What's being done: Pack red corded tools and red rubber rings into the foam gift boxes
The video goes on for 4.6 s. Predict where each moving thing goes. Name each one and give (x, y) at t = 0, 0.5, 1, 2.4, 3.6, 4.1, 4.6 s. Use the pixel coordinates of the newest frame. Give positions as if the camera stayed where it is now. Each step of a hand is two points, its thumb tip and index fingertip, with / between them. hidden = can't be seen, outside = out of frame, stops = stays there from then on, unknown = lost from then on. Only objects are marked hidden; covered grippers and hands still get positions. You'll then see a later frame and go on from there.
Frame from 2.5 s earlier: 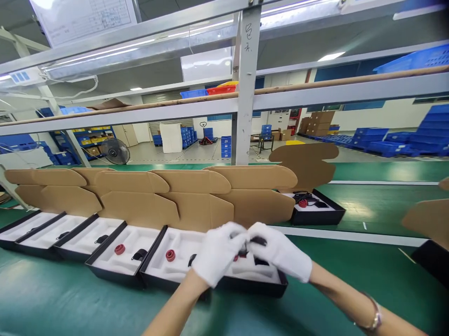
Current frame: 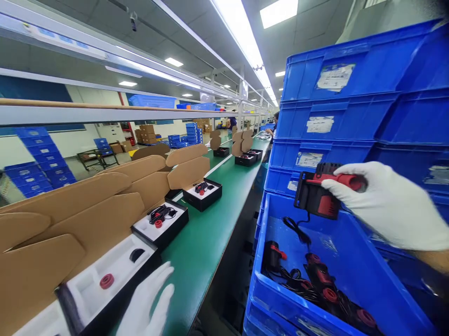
red and black corded tool: (324, 191) (171, 276) (129, 266) (138, 241) (129, 254) stops
red and black corded tool: hidden hidden hidden hidden (196, 296) outside outside
right hand: (322, 182)/(332, 179) (179, 250)/(188, 246) (107, 271)/(96, 280) (226, 198)/(227, 202) (188, 308)/(194, 274) outside (39, 304)/(44, 304)

